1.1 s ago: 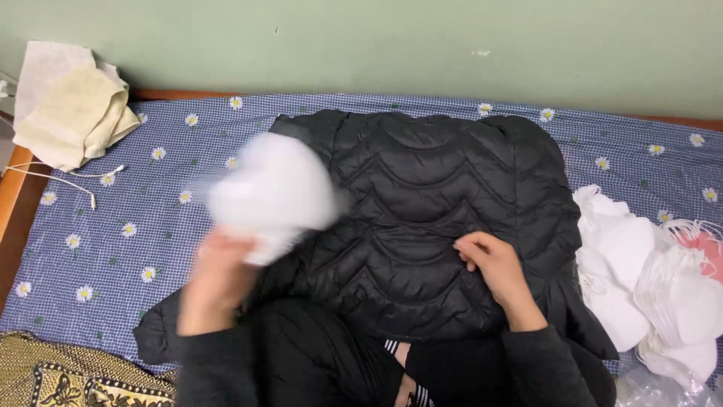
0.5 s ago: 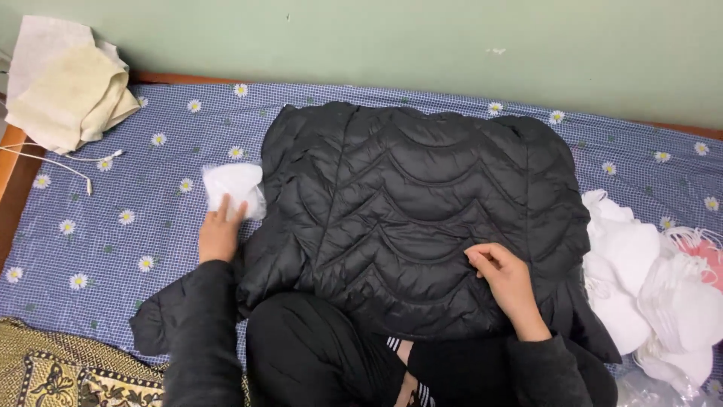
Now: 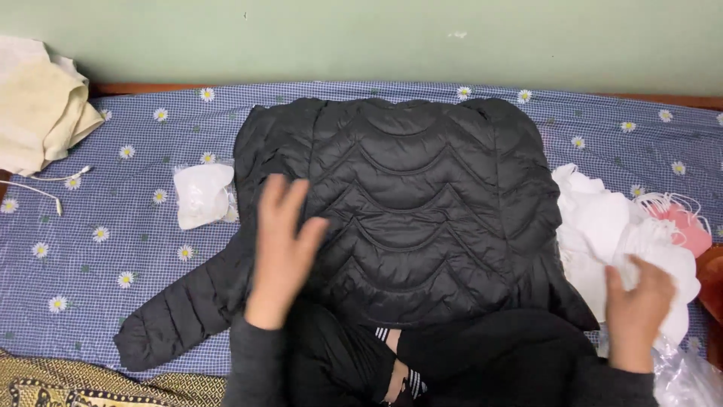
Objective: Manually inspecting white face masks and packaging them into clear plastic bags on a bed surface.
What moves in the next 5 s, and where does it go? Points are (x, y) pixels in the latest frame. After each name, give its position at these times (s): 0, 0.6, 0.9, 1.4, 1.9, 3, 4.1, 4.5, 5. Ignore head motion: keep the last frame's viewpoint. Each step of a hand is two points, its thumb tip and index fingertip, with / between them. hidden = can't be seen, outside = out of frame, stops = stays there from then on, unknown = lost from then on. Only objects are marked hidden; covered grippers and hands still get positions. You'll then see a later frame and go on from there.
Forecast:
stack of white masks: (660, 260) (661, 254) (658, 249) (574, 226) (481, 189) (492, 177) stops
stack of white masks: (596, 220) (596, 220) (596, 220) (596, 220) (596, 220) (596, 220) (596, 220) (598, 215) (617, 230)
left hand: (318, 221)/(302, 184) (397, 240)/(395, 210) (395, 240)/(392, 210) (411, 250)/(415, 231) (410, 248)/(410, 227) (392, 241)/(392, 216) (379, 232)/(377, 207) stops
right hand: (609, 268)/(631, 255) (614, 265)/(674, 252) (660, 279)/(669, 274) (603, 227)/(591, 223) (487, 206)/(474, 187) (535, 177)/(547, 151) (604, 263)/(614, 219) (599, 246)/(606, 205) (638, 229)/(649, 217)

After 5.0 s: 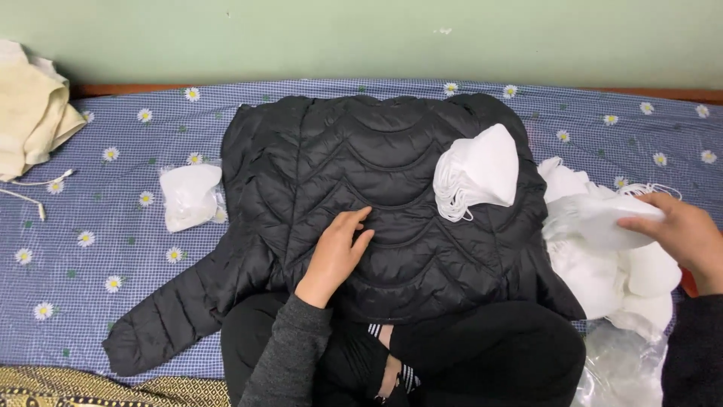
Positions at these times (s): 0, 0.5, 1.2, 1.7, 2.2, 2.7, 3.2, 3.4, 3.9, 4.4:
stack of white masks: (601, 220) (560, 222) (486, 183) stops
single white mask: hidden hidden hidden (605, 277) (603, 278) (607, 290) (583, 268) stops
stack of white masks: (652, 268) (652, 268) (652, 268) (652, 268) (652, 268) (652, 268) (652, 268) (652, 268) (650, 254) (649, 231)
right hand: (622, 219)/(632, 207) (579, 205)/(568, 171) (541, 171)/(560, 146) (603, 284)/(618, 262) (591, 288)/(648, 284) (622, 300)/(629, 311) (600, 261)/(623, 244) (587, 265)/(623, 242) (580, 266)/(611, 259) (670, 250)/(678, 222)

